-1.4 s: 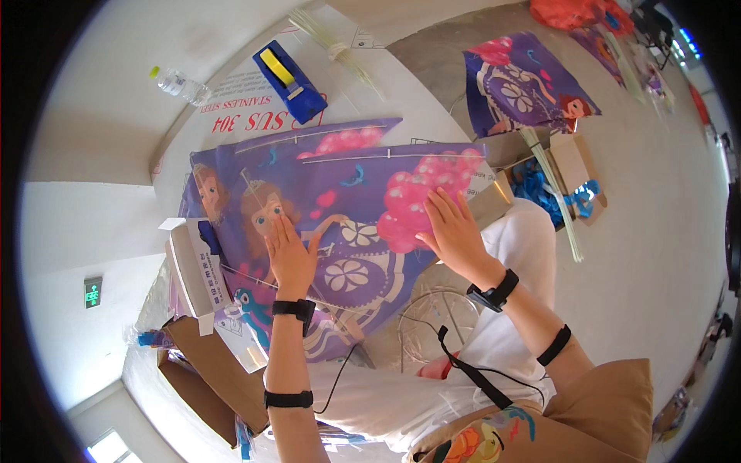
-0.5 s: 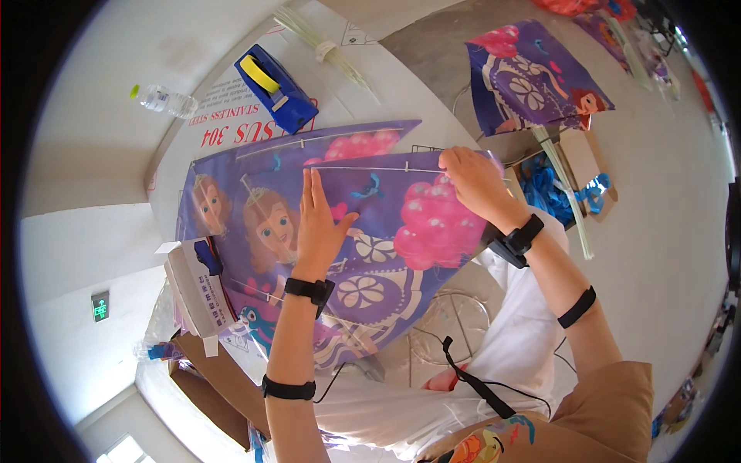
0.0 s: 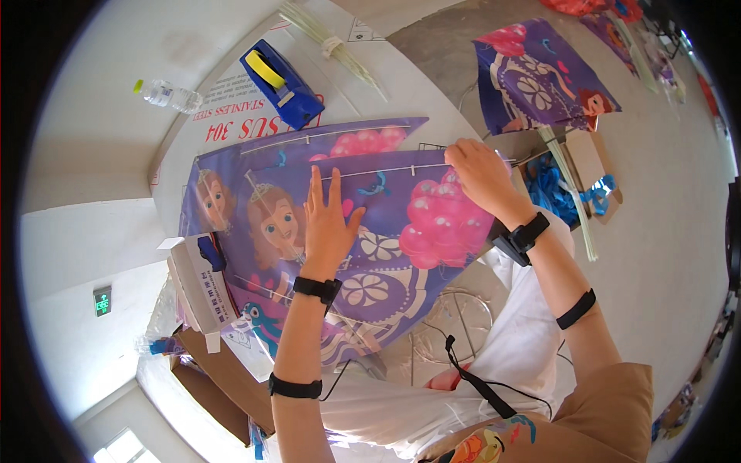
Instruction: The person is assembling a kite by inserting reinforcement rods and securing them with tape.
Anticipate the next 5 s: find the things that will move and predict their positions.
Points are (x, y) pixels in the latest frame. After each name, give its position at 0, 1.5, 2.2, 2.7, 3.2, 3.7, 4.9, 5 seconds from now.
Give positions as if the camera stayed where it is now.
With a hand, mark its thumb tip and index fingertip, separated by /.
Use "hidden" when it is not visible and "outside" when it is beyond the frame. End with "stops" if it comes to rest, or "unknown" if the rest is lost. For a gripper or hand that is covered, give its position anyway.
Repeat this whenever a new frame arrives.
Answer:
purple princess kite: (365, 247) (359, 242) (346, 235) (336, 244) stops
thin white kite rod: (410, 168) (413, 166) (373, 156) stops
left hand: (360, 210)/(335, 168) (242, 194)/(236, 200) (256, 215)/(242, 192) (331, 210)/(318, 177) (333, 205)/(320, 173) (333, 201)/(321, 167) stops
right hand: (461, 168)/(456, 161) (461, 277)/(466, 248) (454, 208)/(446, 187) (409, 166)/(402, 154) (402, 146)/(405, 144) stops

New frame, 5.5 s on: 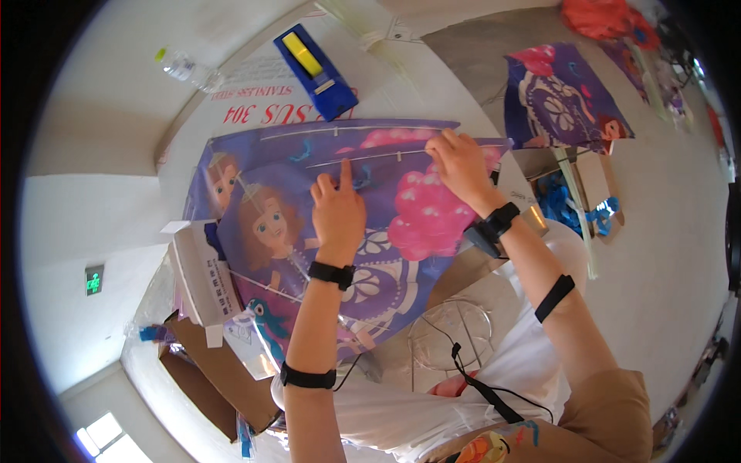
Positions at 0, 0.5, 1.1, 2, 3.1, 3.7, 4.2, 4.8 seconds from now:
thin white kite rod: (398, 153) (399, 152) (396, 153) (392, 138) stops
strip of clear tape: hidden hidden hidden hidden (355, 125) (395, 187) (405, 187) (352, 341)
left hand: (351, 196)/(345, 162) (349, 196)/(343, 163) (349, 196)/(340, 162) (322, 127)/(332, 123) (307, 96)/(336, 97) (325, 88)/(331, 96) (335, 95)/(330, 103) (131, 283)/(125, 264)
right hand: (433, 150)/(435, 150) (430, 152)/(433, 151) (430, 148)/(432, 142) (345, 60)/(347, 71) (381, 147)/(375, 146) (460, 317)/(463, 323) (475, 302)/(480, 304) (534, 344)/(531, 340)

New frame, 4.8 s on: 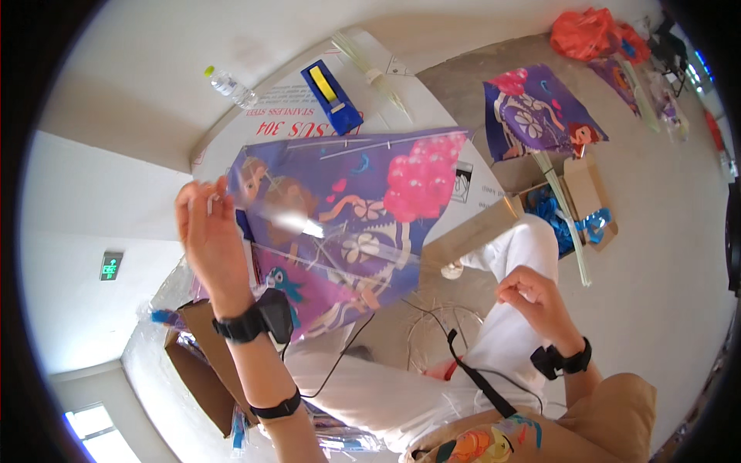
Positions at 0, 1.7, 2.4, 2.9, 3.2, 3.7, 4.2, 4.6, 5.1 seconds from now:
purple princess kite: (347, 218) (347, 218) (347, 218) (370, 212) (370, 228) (370, 235) (383, 227) (383, 227) (391, 222)
thin white kite rod: (388, 142) (388, 142) (388, 142) (388, 142) (388, 142) (388, 142) (388, 142) (388, 142) (415, 167)
strip of clear tape: (347, 245) (474, 424) (404, 189) (372, 205) (375, 221) (374, 227) (417, 161) (413, 127) (410, 139)
left hand: (200, 198)/(199, 184) (193, 420)/(187, 408) (289, 233)/(291, 222) (282, 254)/(282, 247) (279, 253)/(281, 252) (258, 243)/(262, 239) (307, 175)/(307, 170) (342, 167)/(307, 142) (342, 181)/(305, 150)
right hand: (504, 294)/(500, 292) (622, 346)/(625, 340) (506, 185)/(509, 183) (459, 174)/(463, 171) (465, 206)/(466, 199) (466, 234)/(463, 219) (515, 166)/(519, 155) (499, 162)/(503, 131) (495, 181)/(497, 138)

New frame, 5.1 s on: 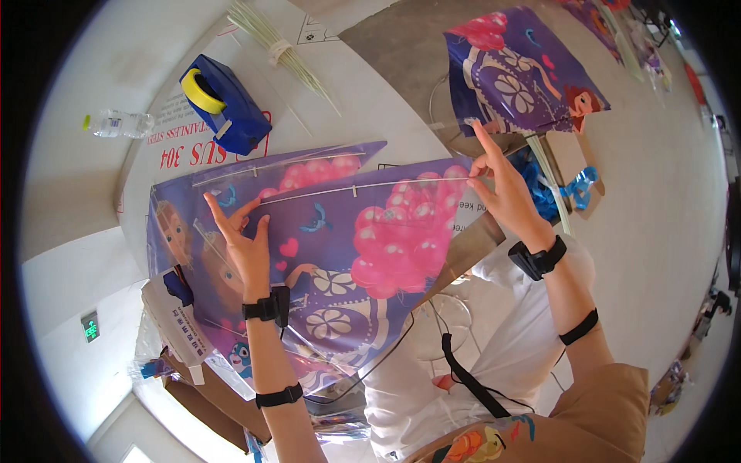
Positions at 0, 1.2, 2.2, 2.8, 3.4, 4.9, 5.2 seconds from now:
purple princess kite: (336, 269) (318, 275) (309, 280) (309, 279) (309, 279) (301, 283) (306, 286)
thin white kite rod: (355, 186) (352, 189) (322, 195) (322, 194) (321, 193) (318, 200) (314, 202)
strip of clear tape: (342, 145) (328, 130) (302, 150) (305, 149) (306, 149) (300, 149) (307, 145)
left hand: (265, 216)/(206, 194) (256, 217)/(218, 165) (246, 234)/(201, 202) (245, 230)/(202, 204) (244, 231)/(201, 205) (247, 225)/(203, 190) (248, 199)/(225, 164)
right hand: (474, 186)/(477, 126) (467, 172)/(467, 113) (436, 159)/(420, 107) (436, 156)/(424, 103) (436, 151)/(418, 104) (421, 149)/(413, 102) (409, 153)/(400, 109)

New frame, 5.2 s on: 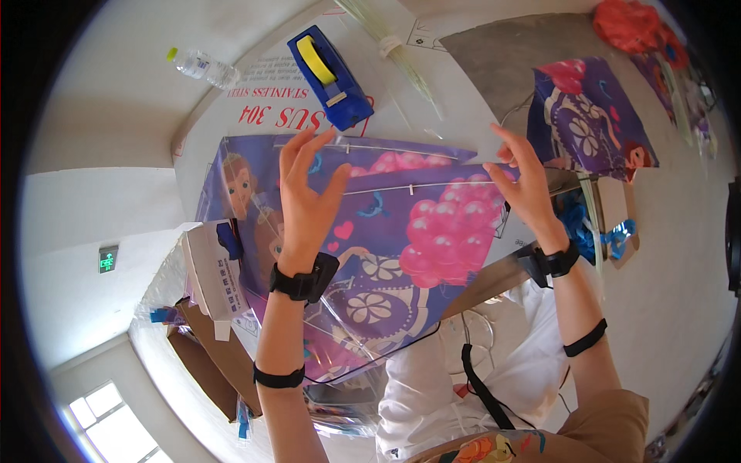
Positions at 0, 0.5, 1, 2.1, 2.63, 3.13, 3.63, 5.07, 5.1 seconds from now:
strip of clear tape: (411, 135) (425, 122) (402, 110) (442, 104) (386, 151) (392, 204) (421, 195) (411, 165) (411, 165)
left hand: (342, 168)/(330, 129) (378, 149)/(372, 116) (392, 122)/(383, 102) (484, 45)/(475, 35) (187, 164)/(199, 131) (230, 245)/(228, 228) (278, 239)/(273, 229) (278, 200)/(268, 189) (279, 199)/(270, 190)
right hand: (491, 167)/(494, 127) (456, 158)/(475, 106) (415, 175)/(414, 118) (410, 171)/(417, 123) (537, 151)/(535, 132) (539, 189)/(538, 188) (550, 187)/(550, 181) (530, 183)/(524, 151) (533, 183)/(526, 151)

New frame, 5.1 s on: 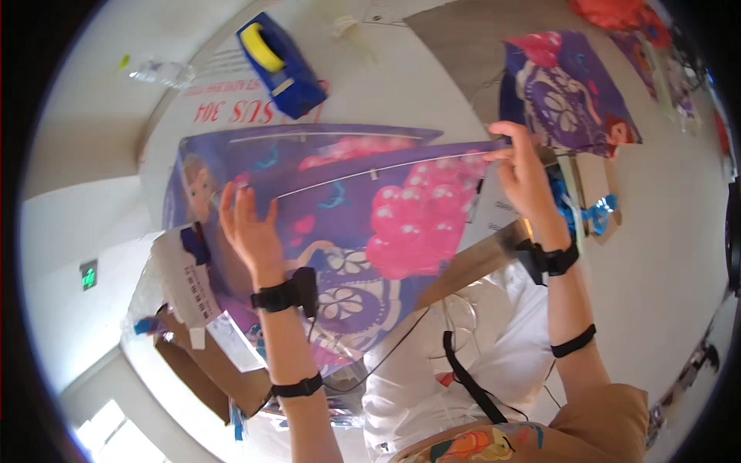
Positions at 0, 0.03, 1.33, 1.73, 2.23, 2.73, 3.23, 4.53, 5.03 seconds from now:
strip of clear tape: (370, 150) (370, 151) (359, 143) (368, 134) (375, 130) (376, 129) (379, 129) (377, 156) (378, 158)
left hand: (235, 199)/(226, 189) (237, 199)/(228, 189) (239, 182)/(227, 173) (236, 184)/(221, 173) (241, 178)/(225, 165) (243, 174)/(228, 162) (252, 172)/(237, 157) (245, 185)/(241, 185) (259, 186)/(243, 187)
right hand: (504, 162)/(496, 129) (507, 163)/(498, 129) (509, 166)/(499, 126) (515, 163)/(502, 125) (512, 170)/(504, 131) (510, 172)/(503, 131) (512, 170)/(503, 129) (525, 146)/(525, 140) (504, 151)/(517, 138)

